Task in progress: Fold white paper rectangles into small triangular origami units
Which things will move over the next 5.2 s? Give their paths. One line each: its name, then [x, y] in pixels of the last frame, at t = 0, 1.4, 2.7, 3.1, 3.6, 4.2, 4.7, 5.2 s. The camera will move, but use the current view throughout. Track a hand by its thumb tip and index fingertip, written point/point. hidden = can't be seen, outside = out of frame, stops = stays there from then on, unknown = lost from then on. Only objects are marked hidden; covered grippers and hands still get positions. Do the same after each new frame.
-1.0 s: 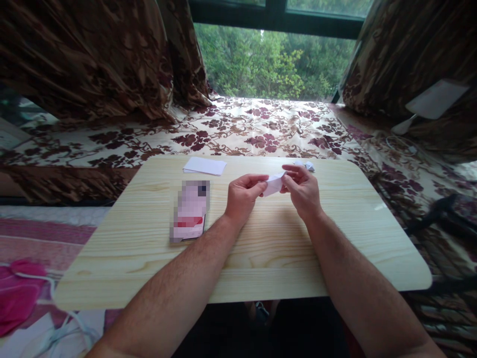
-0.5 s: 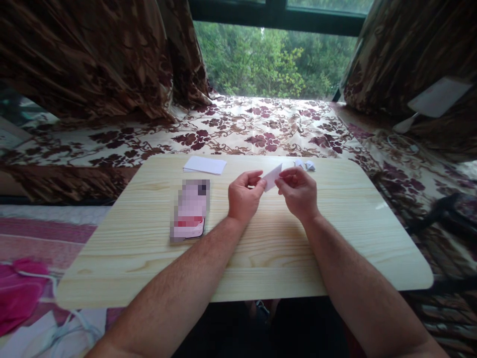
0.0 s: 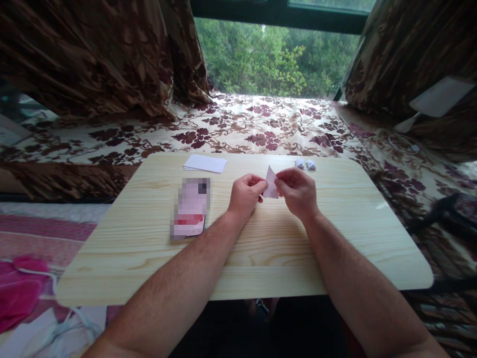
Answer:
folded white origami paper: [271, 185] [268, 182] [270, 179] stops
right hand: [276, 180]/[278, 178] [275, 184]/[271, 183] [271, 186]/[270, 190] [267, 191]/[265, 192] [273, 184]/[274, 177] [272, 183]/[272, 177] [273, 184]/[269, 184] [268, 189]/[264, 191]

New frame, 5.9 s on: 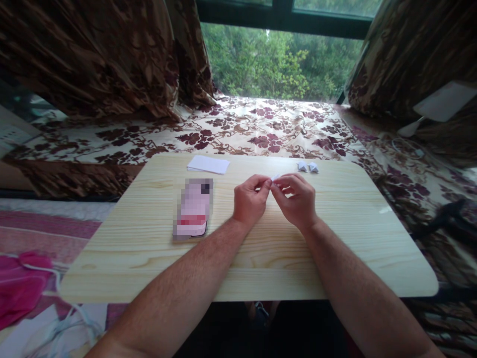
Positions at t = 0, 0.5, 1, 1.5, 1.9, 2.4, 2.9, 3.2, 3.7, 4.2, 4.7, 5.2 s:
left hand: [273, 182]/[273, 183] [274, 182]/[274, 182] [275, 184]/[275, 183] [274, 186]/[276, 184] [273, 182]/[272, 182] [274, 181]/[274, 179] [273, 180]/[270, 177] [275, 181]/[270, 176] [276, 183]/[268, 177] [273, 179]/[266, 175] [275, 182]/[272, 185] [279, 185]/[275, 191]

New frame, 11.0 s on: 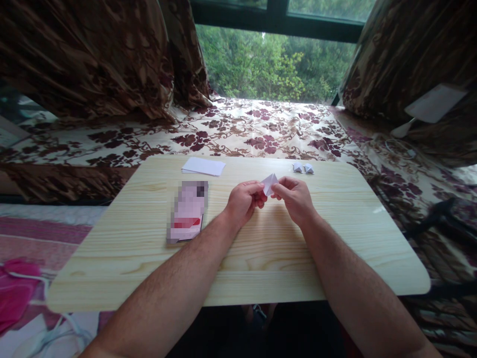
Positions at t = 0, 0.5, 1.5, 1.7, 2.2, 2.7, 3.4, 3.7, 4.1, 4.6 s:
folded white origami paper: [269, 184] [272, 185] [271, 183] [271, 184] [270, 186] [270, 188] [271, 196] [269, 193] [267, 190] [267, 189]
right hand: [273, 186]/[275, 192] [267, 194]/[269, 190] [271, 188]/[274, 191] [272, 186]/[275, 190] [272, 185]/[275, 189] [273, 184]/[274, 189] [274, 186]/[275, 190] [276, 184]/[276, 186] [271, 187]/[274, 180] [271, 189]/[275, 185]

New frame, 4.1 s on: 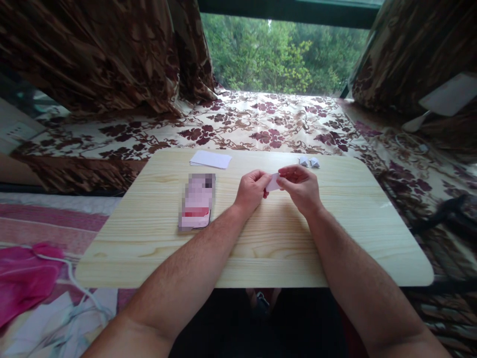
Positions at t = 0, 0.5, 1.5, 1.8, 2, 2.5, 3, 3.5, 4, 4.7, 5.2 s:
right hand: [278, 179]/[280, 173] [277, 181]/[281, 178] [277, 182]/[278, 177] [278, 181]/[279, 177] [279, 181]/[279, 179] [277, 184]/[278, 181] [276, 186]/[278, 183] [276, 186]/[279, 184] [278, 177]/[280, 181] [276, 181]/[278, 187] [275, 180]/[278, 186]

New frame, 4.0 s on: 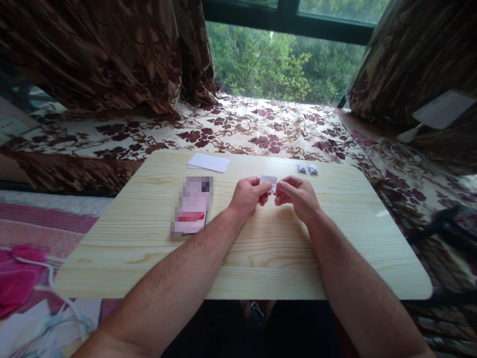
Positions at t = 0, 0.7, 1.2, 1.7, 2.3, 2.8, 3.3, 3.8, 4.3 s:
left hand: [273, 184]/[268, 190] [273, 185]/[269, 191] [277, 186]/[271, 192] [277, 186]/[271, 192] [279, 188]/[273, 192] [278, 188]/[273, 193] [280, 192]/[275, 196] stops

